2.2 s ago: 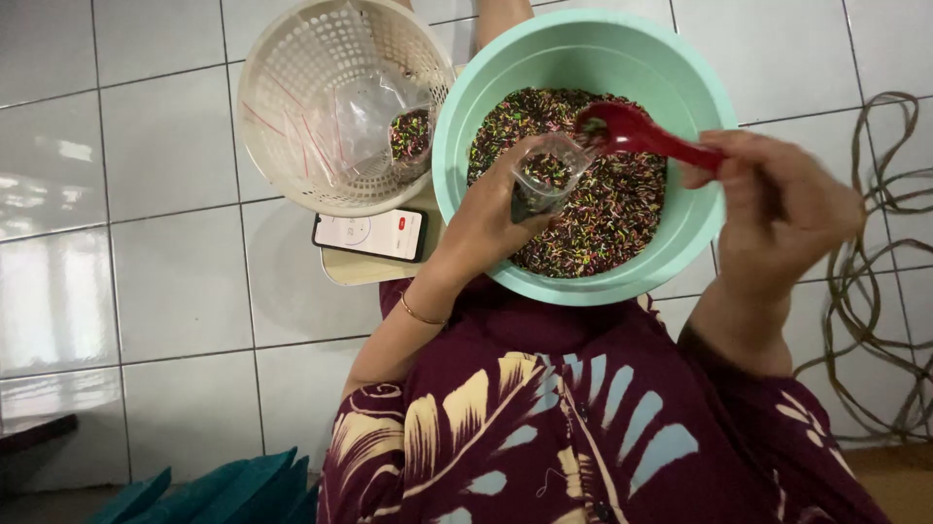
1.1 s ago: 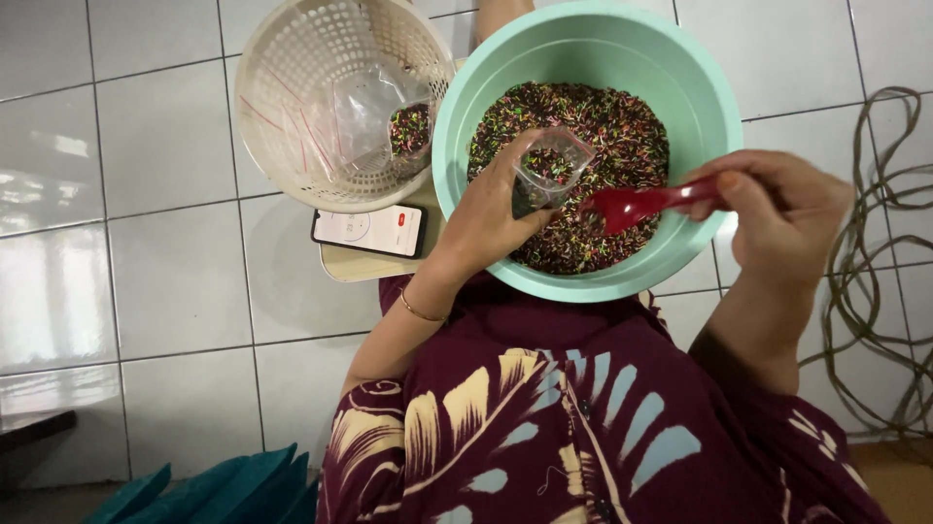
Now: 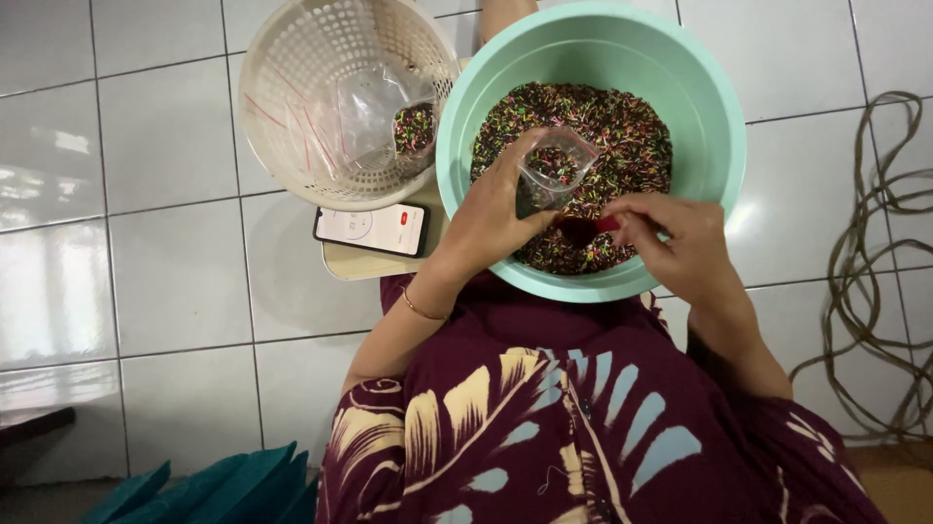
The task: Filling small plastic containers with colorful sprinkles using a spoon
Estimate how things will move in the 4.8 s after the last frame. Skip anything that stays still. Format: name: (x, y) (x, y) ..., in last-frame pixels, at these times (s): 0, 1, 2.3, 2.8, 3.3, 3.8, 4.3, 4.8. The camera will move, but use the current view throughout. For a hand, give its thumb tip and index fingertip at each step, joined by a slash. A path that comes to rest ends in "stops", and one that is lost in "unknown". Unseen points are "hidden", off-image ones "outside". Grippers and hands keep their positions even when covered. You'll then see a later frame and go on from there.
red plastic spoon: (601, 226) (660, 142) (612, 218) (620, 211) (678, 189) (665, 146) (612, 213) (650, 198)
right hand: (620, 212)/(610, 210) (735, 162)/(725, 157) (616, 206)/(607, 205) (639, 200)/(632, 201) (728, 167)/(712, 175) (704, 170)/(696, 162) (609, 210)/(609, 208) (684, 174)/(671, 182)

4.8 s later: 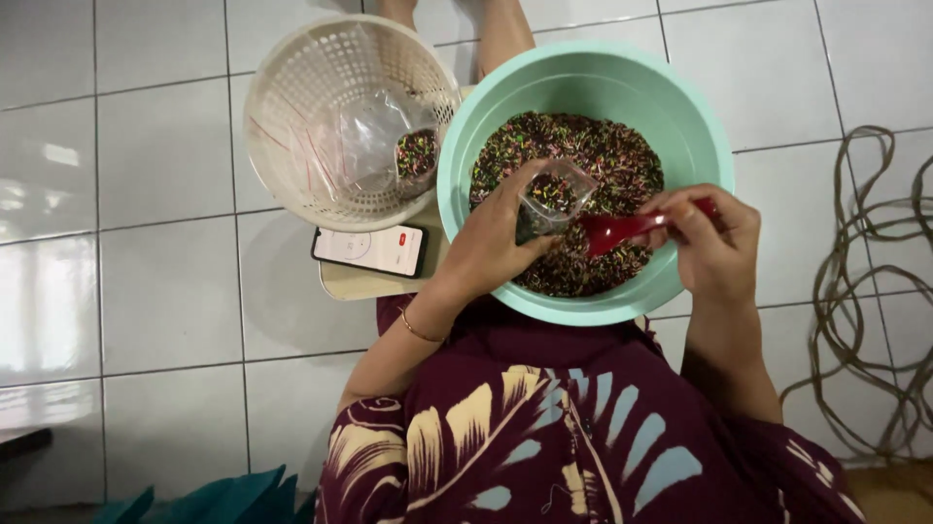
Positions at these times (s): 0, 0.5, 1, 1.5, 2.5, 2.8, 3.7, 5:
red plastic spoon: (641, 224) (662, 214) (647, 178) (604, 236) (645, 224) (679, 175) (605, 252) (592, 256)
right hand: (674, 202)/(661, 210) (718, 194)/(699, 203) (696, 207)/(683, 199) (619, 233)/(612, 233) (676, 209)/(658, 214) (740, 179)/(723, 177) (617, 242)/(608, 243) (602, 249)/(596, 248)

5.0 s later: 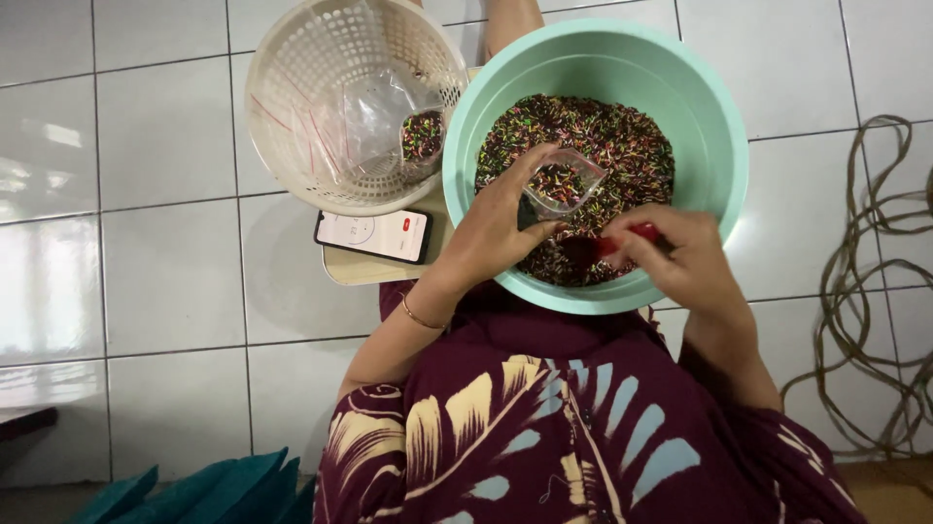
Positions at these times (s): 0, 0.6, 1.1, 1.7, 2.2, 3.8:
red plastic spoon: (604, 245) (656, 167) (629, 190) (660, 208) (660, 155) (599, 226)
left hand: (560, 225)/(555, 139) (564, 227)/(557, 143) (557, 214)/(548, 142) (555, 214)/(542, 139) (554, 219)/(541, 143) (557, 221)/(533, 125)
right hand: (614, 237)/(607, 236) (703, 171)/(686, 172) (639, 193)/(633, 189) (701, 190)/(682, 194) (701, 181)/(693, 172) (557, 144)/(565, 148)

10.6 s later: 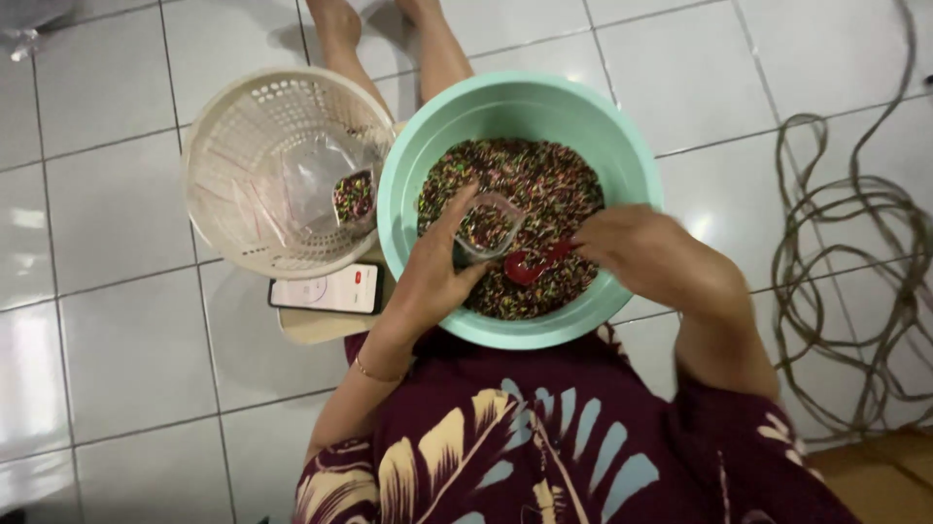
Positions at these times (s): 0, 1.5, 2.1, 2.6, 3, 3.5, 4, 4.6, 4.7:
red plastic spoon: (551, 258) (540, 268) (532, 194) (557, 268) (544, 279) (600, 215) (593, 243) (562, 262) (574, 257)
left hand: (493, 264)/(475, 181) (482, 258)/(455, 176) (493, 264)/(452, 182) (489, 259)/(447, 178) (492, 265)/(470, 194) stops
right hand: (608, 251)/(592, 247) (546, 268)/(542, 264) (556, 192)/(555, 186) (566, 269)/(558, 266) (549, 287)/(544, 271) (631, 209)/(634, 203) (615, 242)/(616, 240) (577, 255)/(572, 250) (600, 245)/(592, 242)

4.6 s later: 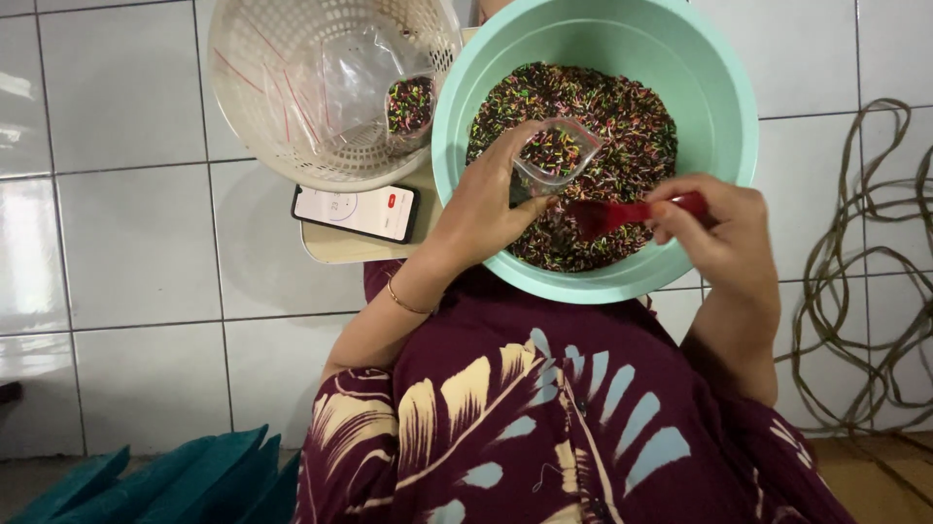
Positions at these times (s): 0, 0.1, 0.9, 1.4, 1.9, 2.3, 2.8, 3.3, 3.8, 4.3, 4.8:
red plastic spoon: (633, 213) (648, 209) (653, 196) (644, 210) (697, 156) (691, 163) (627, 207) (695, 187) (669, 145) (642, 222) (630, 196)
right hand: (652, 208)/(647, 201) (682, 199)/(674, 195) (660, 205)/(664, 197) (663, 204)/(656, 198) (750, 153)/(740, 155) (717, 179)/(719, 171) (638, 207)/(637, 200) (743, 173)/(728, 174) (706, 166)/(708, 161) (653, 217)/(648, 215) (643, 199)/(641, 195)

